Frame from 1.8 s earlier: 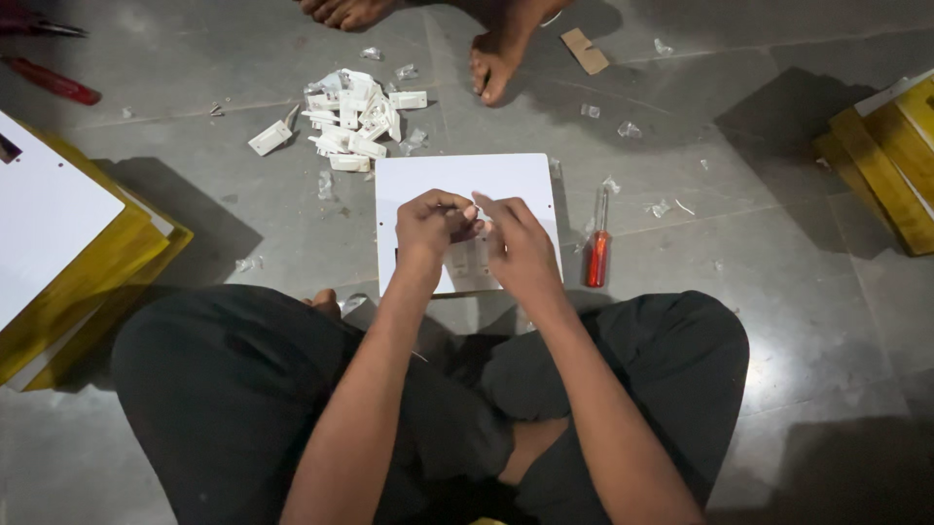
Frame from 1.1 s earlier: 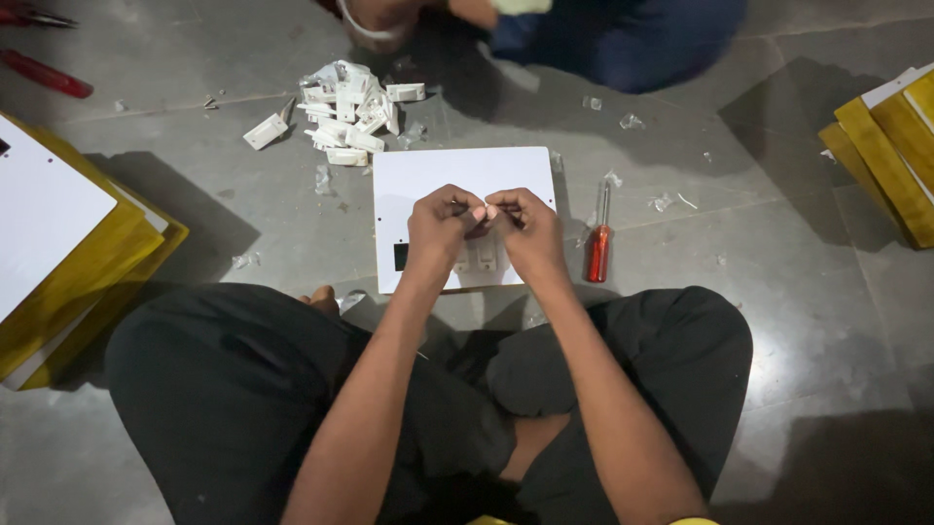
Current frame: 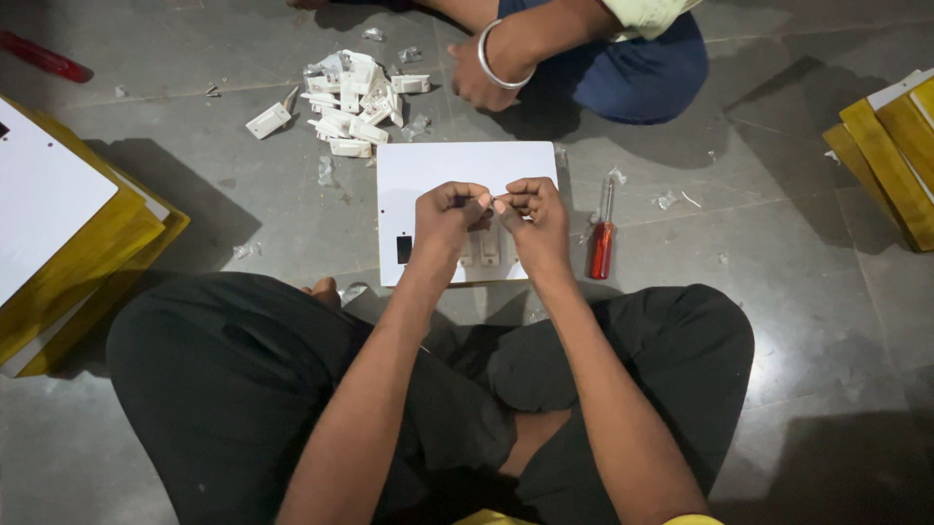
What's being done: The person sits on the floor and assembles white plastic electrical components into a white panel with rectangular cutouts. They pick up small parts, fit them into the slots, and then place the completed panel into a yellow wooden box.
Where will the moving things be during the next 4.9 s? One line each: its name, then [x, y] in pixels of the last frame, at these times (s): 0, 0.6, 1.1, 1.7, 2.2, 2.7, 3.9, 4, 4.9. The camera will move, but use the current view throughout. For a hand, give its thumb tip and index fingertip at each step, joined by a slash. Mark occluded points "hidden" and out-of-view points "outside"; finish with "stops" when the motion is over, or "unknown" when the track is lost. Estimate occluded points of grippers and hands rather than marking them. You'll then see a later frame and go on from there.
small clear plastic screw packet: [492, 203] [493, 205] [481, 206] [484, 230] [493, 219] [489, 221] [493, 226] [491, 227] [462, 226]
left hand: [486, 197]/[489, 196] [490, 199]/[490, 199] [475, 200]/[476, 198] [478, 204]/[474, 199] [480, 203]/[475, 200] [479, 205]/[476, 203] [469, 214]/[460, 206] [471, 216]/[465, 206] [453, 252]/[452, 214]
right hand: [495, 206]/[511, 189] [496, 203]/[505, 189] [505, 262]/[488, 205] [500, 245]/[485, 222] [495, 236]/[495, 211] [504, 231]/[494, 201] [501, 229]/[498, 212] [499, 228]/[501, 215] [482, 230]/[470, 224]

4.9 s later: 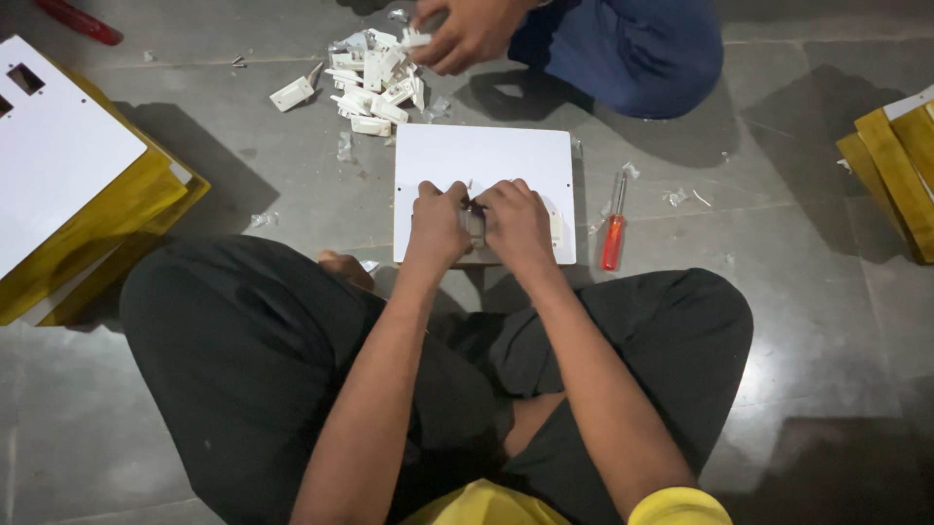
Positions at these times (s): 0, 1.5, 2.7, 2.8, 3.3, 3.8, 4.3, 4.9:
white switch panel on yellow wooden box: [483, 194] [483, 194] [483, 194] [483, 194] [483, 194] [494, 187] [492, 185] [495, 209]
left hand: [462, 233]/[463, 195] [467, 203]/[467, 198] [476, 242]/[475, 207] [473, 243]/[475, 207] [471, 245]/[470, 199] [484, 268]/[472, 207] [474, 245]/[490, 201] [489, 241]/[490, 214]
right hand: [493, 212]/[481, 205] [503, 216]/[492, 201] [500, 259]/[484, 246] [505, 262]/[485, 242] [501, 278]/[494, 258] [583, 203]/[573, 207] [589, 159]/[591, 157] [519, 91]/[522, 82]

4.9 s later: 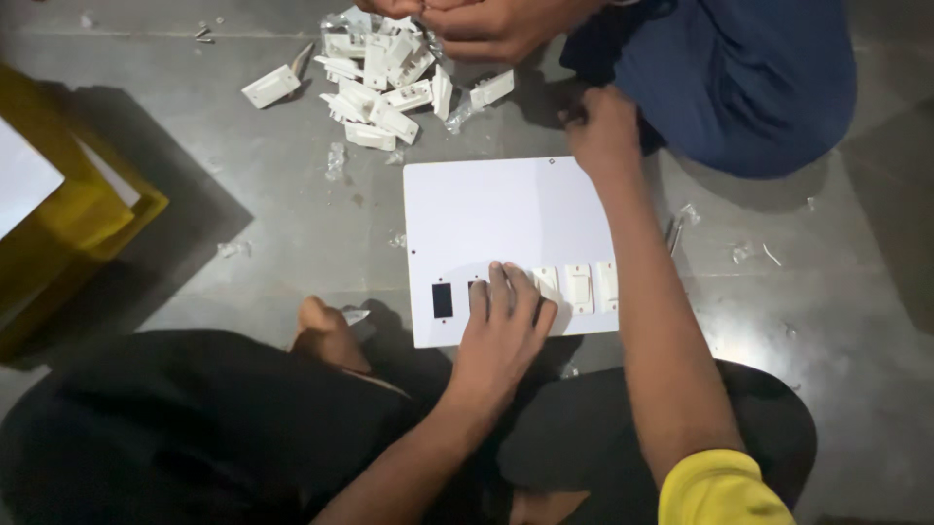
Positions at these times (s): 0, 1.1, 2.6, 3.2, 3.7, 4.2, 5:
white switch panel on yellow wooden box: [520, 248] [520, 248] [579, 230] [588, 236] [560, 230] [563, 241] [583, 235]
left hand: [522, 319]/[527, 288] [537, 332]/[544, 301] [566, 380]/[552, 324] [579, 370]/[567, 313] [590, 382]/[558, 304] [584, 376]/[564, 311] [591, 368]/[570, 309]
right hand: [575, 114]/[580, 102] [568, 188]/[576, 176] [570, 259]/[557, 236] [555, 297]/[544, 262] [562, 275]/[546, 256] [553, 278]/[540, 264] [538, 309]/[558, 263]

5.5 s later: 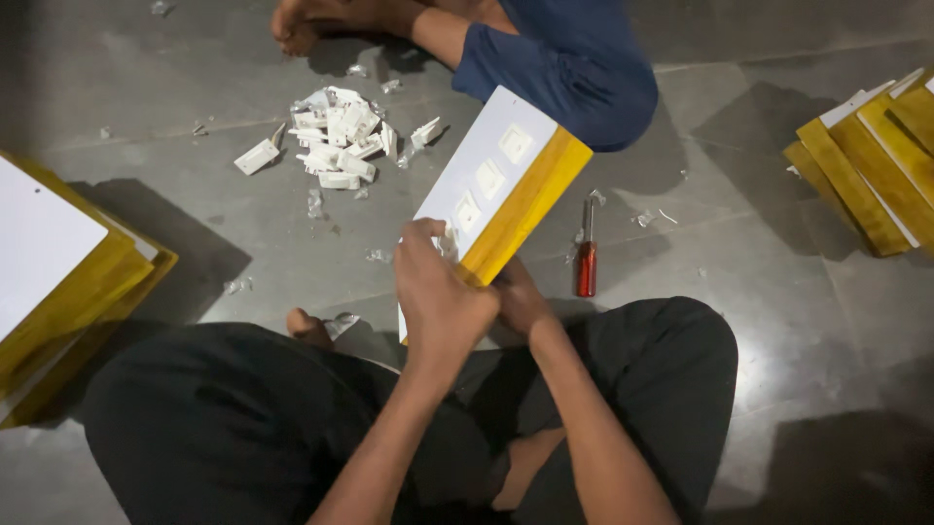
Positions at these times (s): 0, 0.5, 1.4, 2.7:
right hand: [478, 276]/[477, 248] [472, 271]/[464, 257] [457, 276]/[454, 241] [478, 248]/[473, 218]

